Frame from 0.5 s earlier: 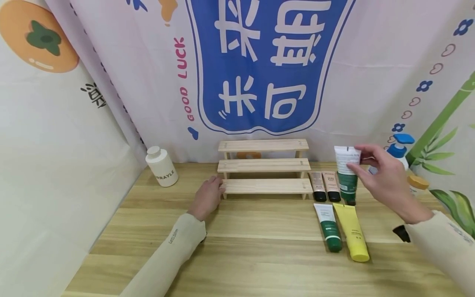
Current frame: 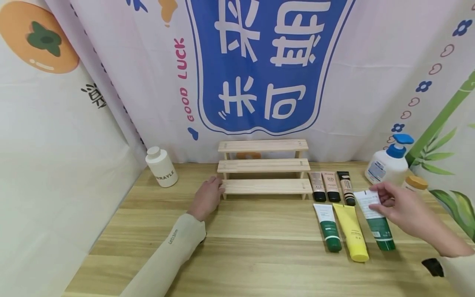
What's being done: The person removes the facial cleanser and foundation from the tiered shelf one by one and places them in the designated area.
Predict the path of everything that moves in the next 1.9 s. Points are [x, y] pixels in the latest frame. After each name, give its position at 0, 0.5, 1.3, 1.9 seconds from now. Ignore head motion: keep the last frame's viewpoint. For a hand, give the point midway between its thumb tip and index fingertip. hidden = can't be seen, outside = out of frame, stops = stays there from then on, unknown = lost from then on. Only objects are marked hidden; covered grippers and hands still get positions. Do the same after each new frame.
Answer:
white and green facial cleanser tube: [375, 219] [375, 237] [373, 236] [370, 233]
right hand: [362, 200] [360, 217] stops

